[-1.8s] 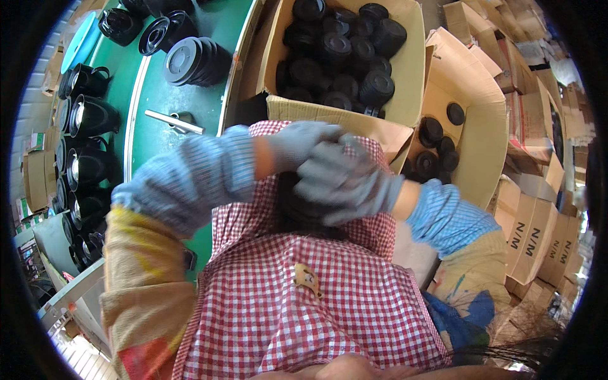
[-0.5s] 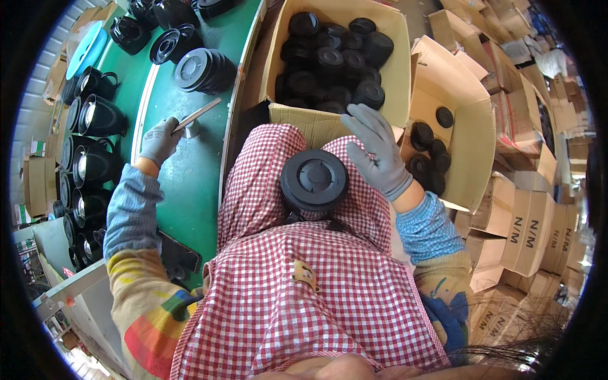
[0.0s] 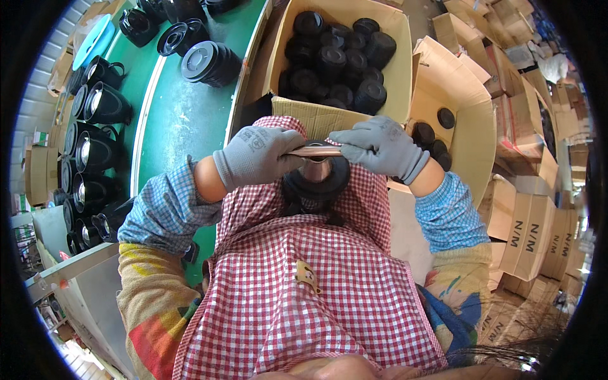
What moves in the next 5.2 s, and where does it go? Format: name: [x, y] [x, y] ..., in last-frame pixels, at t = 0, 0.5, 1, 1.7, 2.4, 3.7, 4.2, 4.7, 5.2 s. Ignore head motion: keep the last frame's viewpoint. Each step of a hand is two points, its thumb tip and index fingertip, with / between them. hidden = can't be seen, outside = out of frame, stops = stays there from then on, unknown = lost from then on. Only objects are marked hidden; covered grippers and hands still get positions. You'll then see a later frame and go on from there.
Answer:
metal T-handle socket wrench: [315, 158] [320, 158] [324, 138] [319, 148] [324, 150] [332, 156] [332, 151] [323, 153] [391, 125]
black thermos jug: [313, 203] [313, 203] [313, 203] [313, 203] [313, 203] [313, 203] [313, 203] [313, 203] [314, 191]
round black base cap: [316, 175] [316, 179] [331, 169] [315, 175] [321, 177] [328, 179] [326, 181] [312, 170] [315, 159]
left hand: [300, 163]/[297, 148] [303, 168]/[307, 155] [360, 141]/[365, 139] [310, 141]/[328, 126] [314, 160]/[305, 157] [329, 171]/[313, 163] [329, 162]/[314, 160] [335, 127]/[330, 126] [276, 200]/[288, 194]
right hand: [343, 153]/[334, 138] [345, 170]/[350, 164] [268, 216]/[249, 169] [327, 149]/[314, 126] [354, 159]/[330, 140] [339, 173]/[324, 156] [343, 169]/[314, 154] [318, 168]/[316, 149] [390, 132]/[384, 126]

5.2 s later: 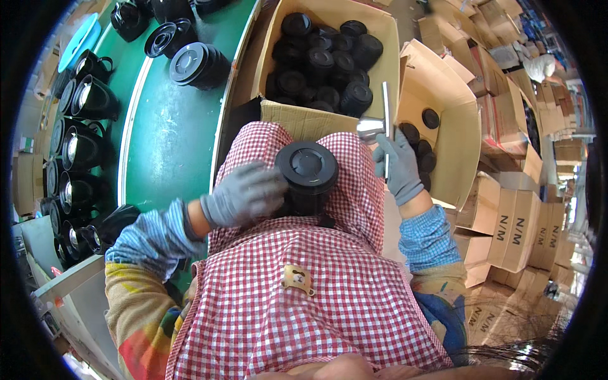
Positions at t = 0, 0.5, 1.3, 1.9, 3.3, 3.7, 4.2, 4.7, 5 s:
metal T-handle socket wrench: [381, 128] [387, 161] [255, 100] [186, 121] stops
black thermos jug: [306, 195] [291, 177] [136, 132] [117, 47] [131, 23] stops
black thermos jug: [92, 67] [92, 67] [92, 67] [92, 67] [76, 19] [228, 18] [315, 196] [315, 170] [316, 175]
round black base cap: [307, 164] [298, 146] hidden hidden hidden hidden hidden hidden hidden
left hand: [269, 207]/[281, 200] [272, 206]/[279, 206] [131, 173]/[128, 166] [120, 51]/[121, 55] [74, 36]/[74, 29] [195, 67]/[194, 53] [275, 191]/[285, 184] [209, 80]/[191, 59] [188, 78]/[181, 56]
right hand: [380, 136]/[373, 130] [381, 168]/[377, 157] [283, 121]/[270, 102] [221, 130]/[215, 106] [317, 133]/[320, 122] [348, 127]/[352, 103] [332, 166]/[329, 147] [325, 173]/[318, 149] [346, 136]/[343, 119]

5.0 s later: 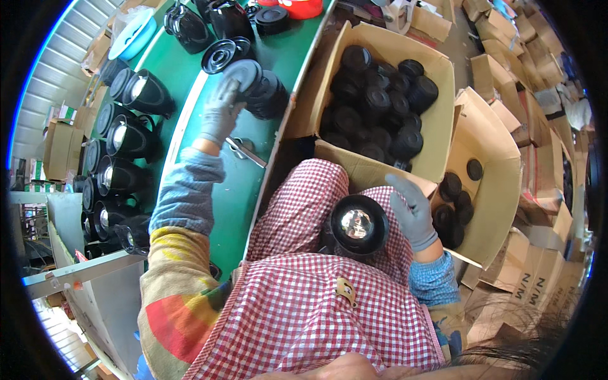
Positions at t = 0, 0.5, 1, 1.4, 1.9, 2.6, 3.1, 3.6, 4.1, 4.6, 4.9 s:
metal T-handle socket wrench: [244, 150] [244, 150] [244, 150] [244, 150] [244, 150] [244, 150] [244, 150] [244, 150] [244, 150] [293, 156] [362, 213]
round black base cap: [240, 79] [371, 222] [356, 233] [358, 234] [351, 225] [367, 226] [360, 227] [339, 233] [352, 222] [357, 229] [357, 229]
left hand: [244, 103]/[238, 80] [350, 204]/[369, 190] [348, 216]/[357, 215] [347, 218]/[359, 216] [342, 210]/[359, 189] [359, 252]/[371, 200] [353, 232]/[359, 182] [366, 200]/[373, 191] [334, 157]/[339, 145] [271, 168]/[265, 160] [343, 216]/[343, 200]
right hand: [392, 195]/[392, 177] [394, 213]/[374, 206] [364, 227]/[371, 230] [364, 229]/[369, 229] [360, 233]/[362, 208] [359, 224]/[362, 201] [352, 244]/[355, 215] [347, 261]/[330, 218] [357, 239]/[354, 204] [367, 210]/[372, 162] [380, 222]/[371, 194]

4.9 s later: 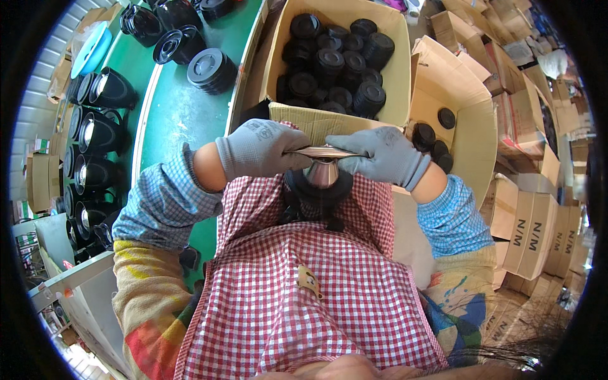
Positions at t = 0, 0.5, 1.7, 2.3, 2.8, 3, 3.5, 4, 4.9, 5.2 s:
metal T-handle socket wrench: [323, 160] [327, 170] [322, 147] [328, 153] [326, 146] [326, 152] [327, 156] [326, 159] [369, 99] [241, 93]
black thermos jug: [316, 206] [316, 206] [316, 206] [316, 206] [316, 206] [316, 206] [316, 206] [316, 206] [286, 154] [155, 116]
round black base cap: [319, 178] [322, 182] [311, 156] [322, 145] [320, 158] [324, 165] [321, 169] [313, 170] [278, 111] hidden
left hand: [301, 163]/[300, 148] [315, 162]/[318, 156] [371, 224]/[367, 210] [285, 139]/[294, 143] [302, 155]/[309, 143] [309, 171]/[308, 159] [307, 146]/[302, 148] [334, 134]/[324, 141] [256, 191]/[259, 169] [146, 142]/[151, 132]
right hand: [341, 164]/[328, 138] [342, 177]/[337, 158] [345, 108]/[297, 111] [350, 176]/[351, 166] [353, 152]/[347, 140] [347, 144]/[337, 133] [350, 173]/[349, 160] [329, 176]/[328, 146] [369, 128]/[379, 96] [264, 114]/[260, 88]

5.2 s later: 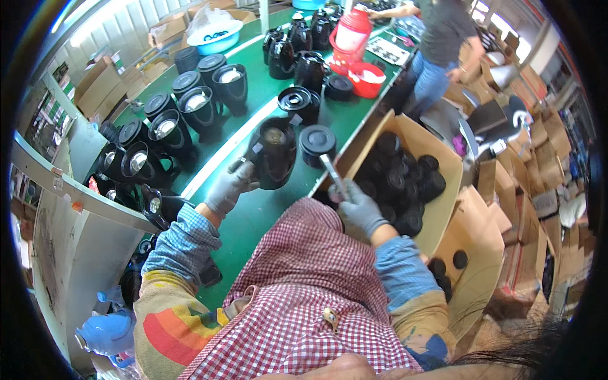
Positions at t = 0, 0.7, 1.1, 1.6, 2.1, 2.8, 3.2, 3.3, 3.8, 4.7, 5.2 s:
metal T-handle socket wrench: [333, 179] [303, 180] stops
black thermos jug: [274, 154] [248, 45] [250, 61] [257, 62] stops
black thermos jug: [231, 87] [231, 87] [231, 87] [229, 86] [366, 180] [373, 266] [376, 262] [369, 261] [372, 277] stops
round black base cap: [317, 140] [317, 140] [317, 140] [317, 140] [317, 140] [317, 140] [317, 140] [317, 140] [319, 129] [375, 260] [370, 265]
left hand: [251, 167]/[253, 160] [264, 47]/[257, 52] [260, 66]/[253, 72] [230, 88]/[235, 74] [335, 194]/[342, 183] [346, 281]/[358, 271] [364, 267]/[368, 256] [356, 202]/[355, 190] [312, 145]/[318, 127] [377, 242]/[380, 252] [372, 250]/[377, 255]
right hand: [340, 203]/[344, 181] [382, 242]/[386, 232] [384, 253]/[388, 246] [385, 255]/[388, 245] [410, 251]/[417, 232] [373, 263]/[371, 247] [371, 266]/[367, 253] [371, 268]/[368, 254] [411, 238]/[414, 220] [390, 267]/[383, 264] [381, 265]/[378, 264]

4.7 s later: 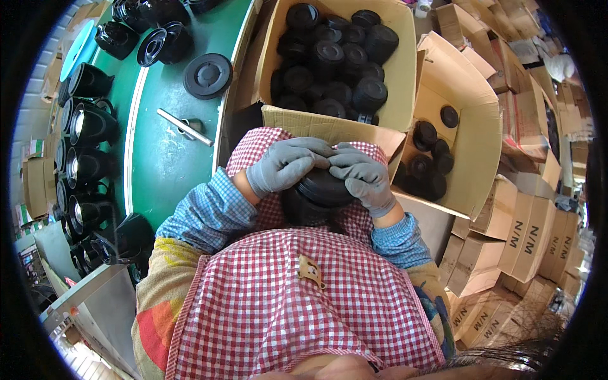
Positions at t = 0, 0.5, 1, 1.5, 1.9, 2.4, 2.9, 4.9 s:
left hand: [310, 160]/[326, 165] [311, 170]/[325, 170] [320, 196]/[325, 172] [316, 191]/[324, 165] [317, 185]/[326, 168] [327, 218]/[339, 154] [323, 210]/[322, 143] [337, 139]/[334, 132]
right hand: [345, 184]/[337, 180] [337, 180]/[332, 180] [342, 169]/[328, 162] [329, 202]/[326, 160] [332, 203]/[325, 166] [343, 171]/[336, 145] [334, 196]/[334, 156] [315, 170]/[308, 127]

